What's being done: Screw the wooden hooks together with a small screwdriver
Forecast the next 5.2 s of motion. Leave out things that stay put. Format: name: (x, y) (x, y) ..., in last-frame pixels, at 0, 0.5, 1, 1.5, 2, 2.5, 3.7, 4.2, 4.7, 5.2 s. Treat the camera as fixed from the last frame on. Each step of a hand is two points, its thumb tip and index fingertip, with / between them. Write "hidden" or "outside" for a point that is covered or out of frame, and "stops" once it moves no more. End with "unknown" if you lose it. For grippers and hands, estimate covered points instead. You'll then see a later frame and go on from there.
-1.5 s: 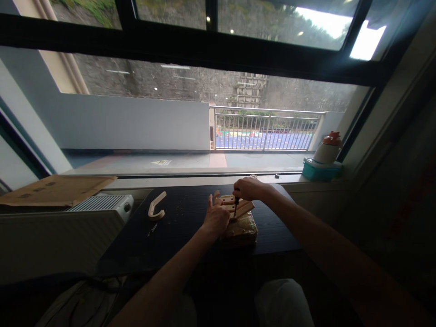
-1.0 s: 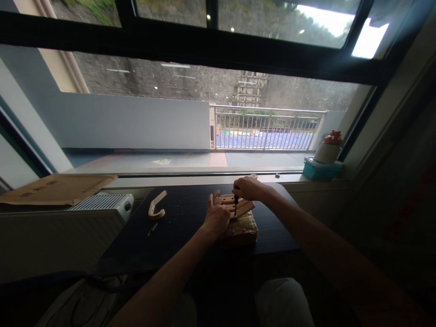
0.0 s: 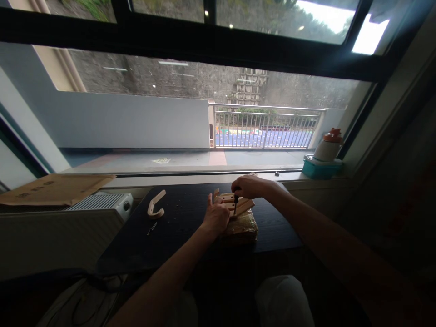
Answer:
left hand: (232, 214)/(229, 220) (231, 215)/(230, 219) (231, 215)/(230, 221) (238, 196)/(232, 190) (237, 193)/(238, 185) (240, 192)/(240, 184) (239, 190)/(242, 184) (239, 190)/(242, 184) (238, 190)/(238, 183) (241, 192)/(240, 187)
right hand: (237, 193)/(234, 194) (237, 193)/(234, 192) (235, 191)/(237, 194) (236, 187)/(237, 191) (251, 220)/(252, 208) (247, 216)/(244, 211) (249, 205)/(250, 203) (244, 206)/(248, 204) stops

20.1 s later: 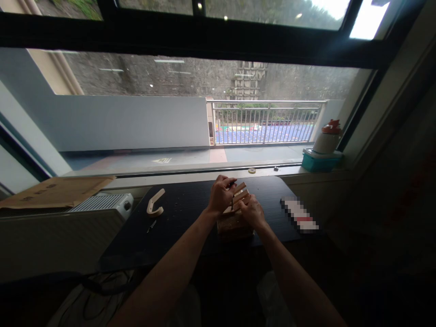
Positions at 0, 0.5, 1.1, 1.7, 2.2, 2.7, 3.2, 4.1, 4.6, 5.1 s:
left hand: (235, 185)/(238, 180) (238, 185)/(239, 181) (236, 186)/(240, 179) (236, 186)/(238, 181) (235, 186)/(237, 181) (236, 187)/(236, 177) (235, 194)/(235, 189) (228, 217)/(232, 214) stops
right hand: (240, 201)/(245, 200) (241, 202)/(245, 200) (241, 202)/(245, 200) (241, 202)/(246, 200) (241, 202)/(245, 200) (243, 197)/(246, 202) (231, 183)/(228, 182) (232, 187)/(230, 191) (231, 189)/(230, 192) (229, 190)/(225, 191)

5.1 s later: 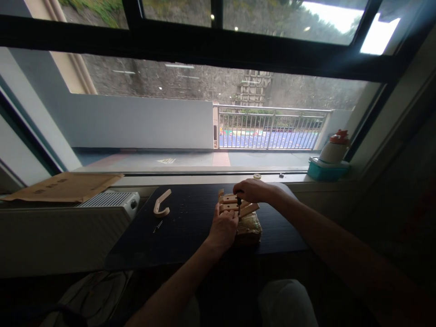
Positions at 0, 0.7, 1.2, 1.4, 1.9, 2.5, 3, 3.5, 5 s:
left hand: (236, 224)/(241, 219) (237, 225)/(240, 220) (237, 225)/(238, 220) (236, 225)/(239, 219) (237, 225)/(239, 220) (237, 224)/(239, 221) (236, 226)/(240, 220) (239, 229)/(243, 219) (238, 214)/(236, 214)
right hand: (238, 195)/(234, 196) (238, 193)/(235, 195) (237, 192)/(238, 194) (240, 195)/(236, 195) (241, 194)/(241, 195) (242, 192)/(243, 194) (240, 193)/(237, 194) stops

